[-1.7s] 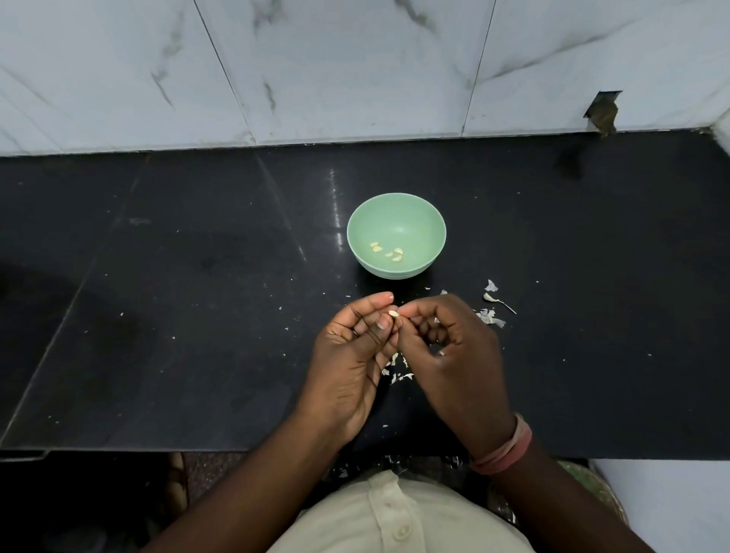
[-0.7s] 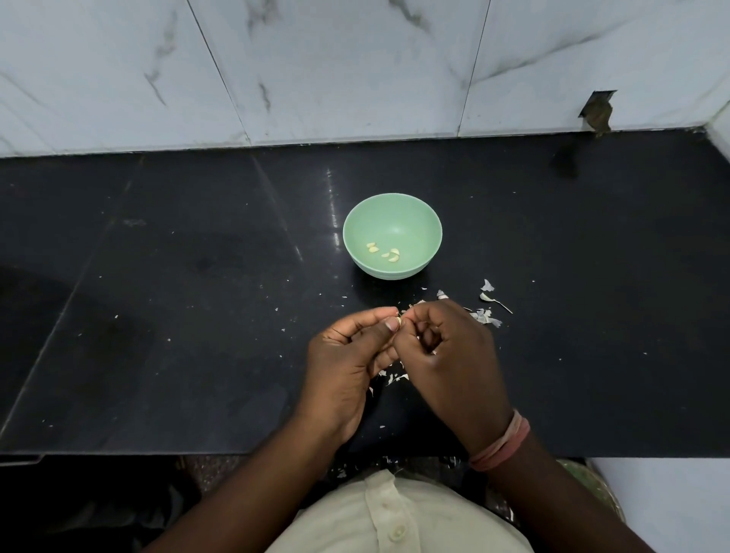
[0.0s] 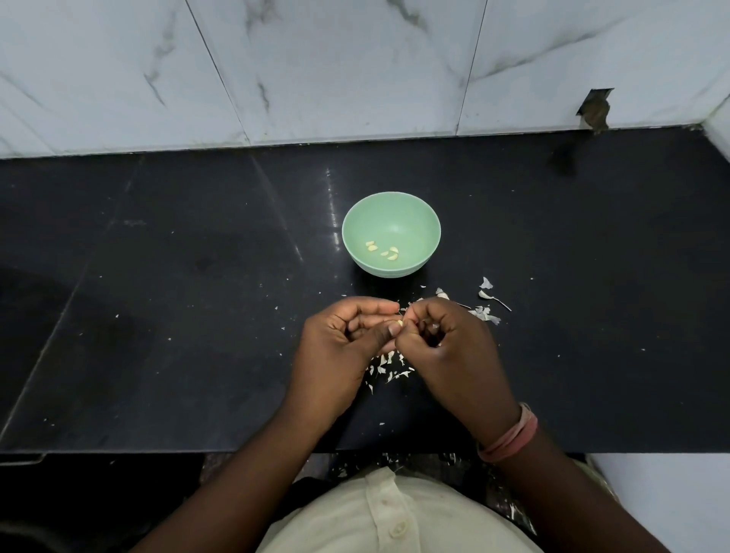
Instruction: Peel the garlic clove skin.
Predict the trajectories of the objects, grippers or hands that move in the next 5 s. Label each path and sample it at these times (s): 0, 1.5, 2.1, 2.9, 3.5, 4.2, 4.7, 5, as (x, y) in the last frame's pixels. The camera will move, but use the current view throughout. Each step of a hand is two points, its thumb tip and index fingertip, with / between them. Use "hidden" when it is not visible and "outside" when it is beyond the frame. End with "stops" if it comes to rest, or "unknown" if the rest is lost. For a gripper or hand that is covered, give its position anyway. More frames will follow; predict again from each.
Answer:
small pale garlic clove: (400, 324) (395, 316) (397, 326) (388, 311) (389, 265) (370, 259) stops
left hand: (396, 326)/(394, 307) (394, 320)/(395, 307) (395, 335)/(402, 321) (387, 314)/(398, 306) (392, 272)/(389, 264) (395, 312)/(418, 320) (366, 308)/(383, 303) (376, 313)/(393, 308)
right hand: (403, 328)/(412, 338) (398, 321)/(401, 331) (402, 327)/(405, 337) (416, 305)/(434, 343) (405, 322)/(409, 309) (395, 342)/(389, 334) (441, 332)/(435, 335) (439, 305)/(434, 313)

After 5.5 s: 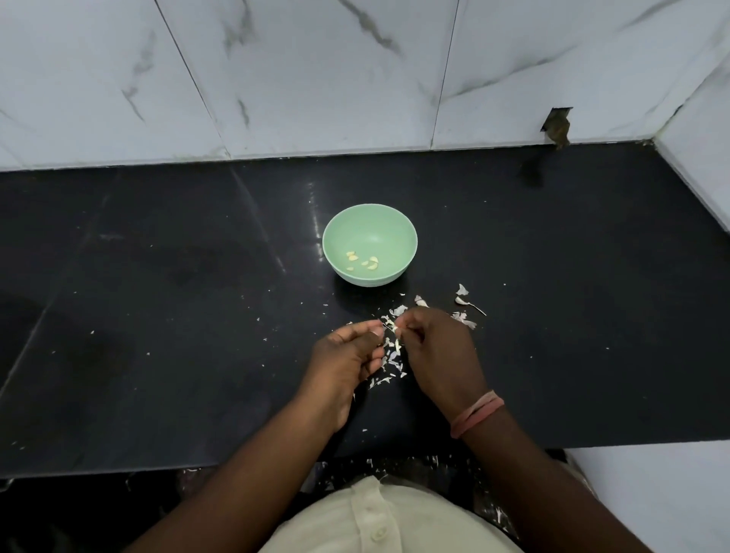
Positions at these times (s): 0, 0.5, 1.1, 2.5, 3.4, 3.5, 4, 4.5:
small pale garlic clove: (395, 326) (380, 344) (381, 338) (371, 333) (381, 357) (381, 357) (385, 352) (385, 342)
left hand: (382, 336)/(384, 329) (380, 354)/(382, 342) (376, 343)/(379, 336) (366, 340)/(369, 326) (377, 359)/(382, 352) (377, 361)/(384, 353) (381, 354)/(386, 349) (379, 347)/(389, 345)
right hand: (406, 332)/(398, 331) (389, 346)/(383, 344) (388, 342)/(381, 344) (395, 331)/(399, 347) (387, 358)/(383, 360) (387, 361)/(381, 361) (395, 353)/(389, 360) (394, 342)/(389, 352)

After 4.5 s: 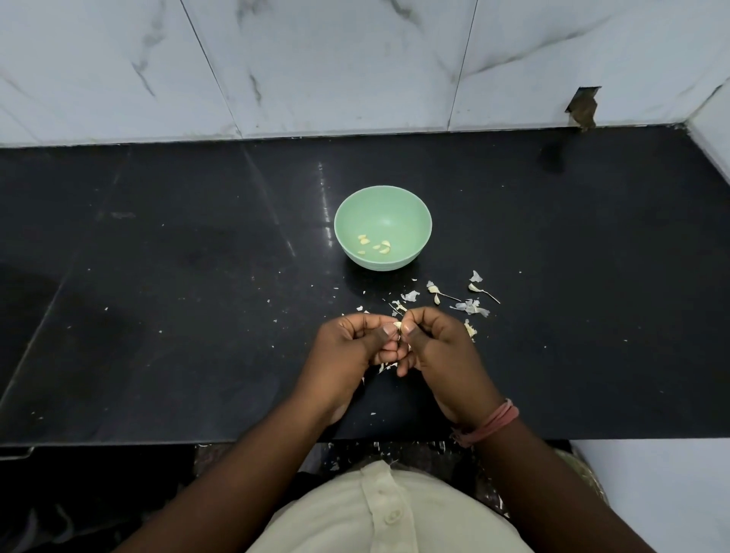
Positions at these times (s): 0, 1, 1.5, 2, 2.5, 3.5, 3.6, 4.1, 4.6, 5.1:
left hand: (390, 331)/(400, 329) (384, 329)/(392, 322) (387, 329)/(384, 312) (385, 324)/(388, 319) (388, 326)/(393, 319) (389, 327)/(390, 310) (390, 327)/(388, 310) (391, 334)/(393, 317) (386, 331)/(387, 308) (387, 329)/(383, 305)
right hand: (406, 326)/(399, 336) (416, 328)/(410, 319) (398, 331)/(394, 322) (399, 325)/(393, 317) (396, 328)/(398, 335) (396, 334)/(397, 334) (395, 333)/(398, 335) (394, 329)/(395, 332) (428, 326)/(414, 319) (424, 325)/(414, 312)

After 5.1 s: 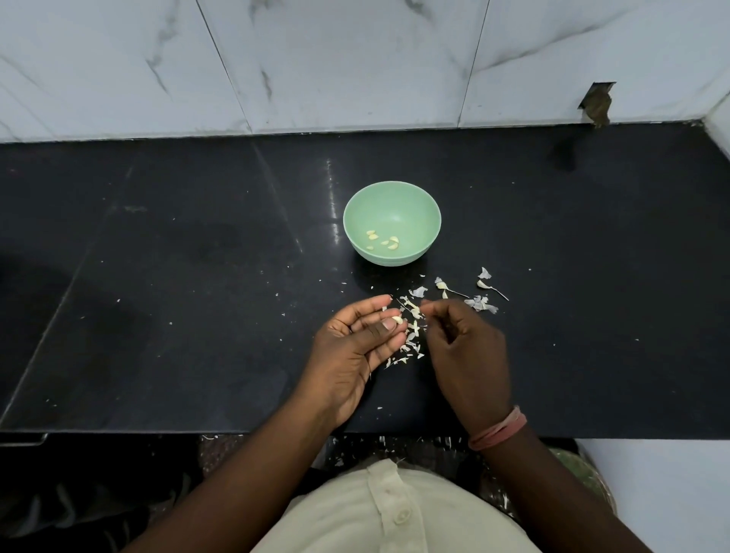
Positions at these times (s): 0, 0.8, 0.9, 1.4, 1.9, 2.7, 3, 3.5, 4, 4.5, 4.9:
left hand: (395, 324)/(392, 300) (379, 313)/(376, 288) (385, 316)/(380, 288) (390, 324)/(388, 289) (395, 326)/(381, 294) (394, 328)/(391, 306) (381, 325)/(380, 299) (391, 315)/(383, 294) (390, 315)/(391, 301) (395, 320)/(394, 305) (396, 323)/(395, 309)
right hand: (432, 321)/(422, 307) (408, 318)/(406, 315) (407, 318)/(405, 316) (402, 324)/(399, 323) (406, 327)/(401, 327) (405, 331)/(403, 320) (403, 328)/(403, 319) (402, 322)/(400, 314) (404, 318)/(402, 314) (403, 320)/(403, 322) (403, 327)/(404, 329)

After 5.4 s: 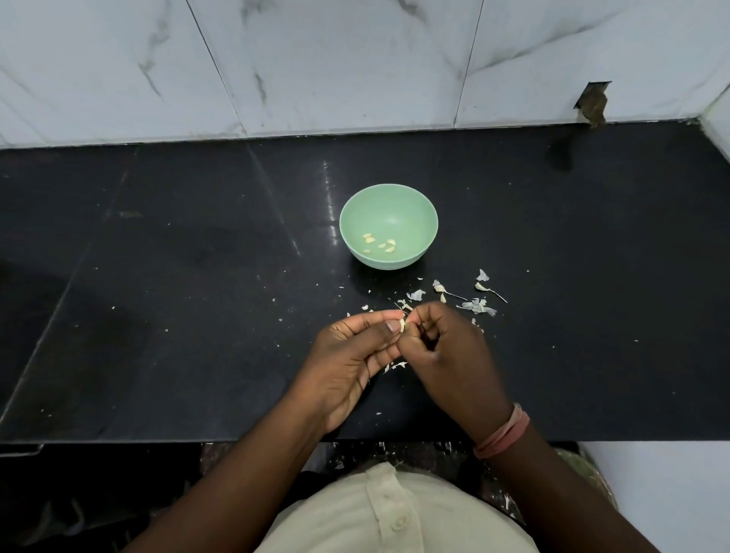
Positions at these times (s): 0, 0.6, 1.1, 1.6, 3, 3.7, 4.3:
left hand: (396, 327)/(403, 315) (393, 329)/(400, 314) (389, 326)/(398, 317) (368, 312)/(383, 309) (387, 323)/(382, 314) (391, 328)/(388, 316) (386, 323)/(384, 308)
right hand: (405, 335)/(409, 337) (433, 315)/(424, 326) (416, 321)/(412, 307) (400, 329)/(401, 321) (398, 332)/(397, 337) (404, 332)/(406, 343) (425, 316)/(418, 305)

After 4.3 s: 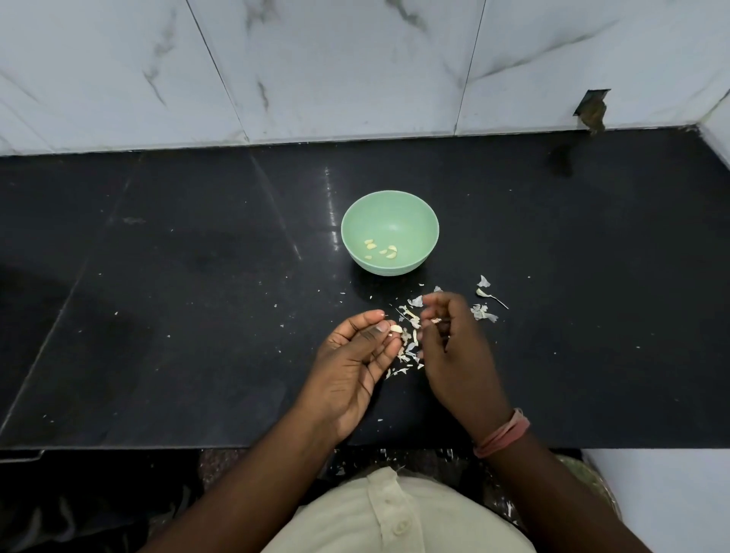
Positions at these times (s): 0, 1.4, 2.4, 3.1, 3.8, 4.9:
left hand: (387, 330)/(386, 314) (387, 322)/(399, 311) (394, 324)/(398, 323) (390, 326)/(396, 320) (385, 324)/(394, 320) (391, 323)/(400, 321)
right hand: (427, 323)/(419, 312) (403, 317)/(383, 305) (398, 332)/(399, 321) (399, 328)/(398, 321) (406, 324)/(395, 325) (402, 330)/(406, 334)

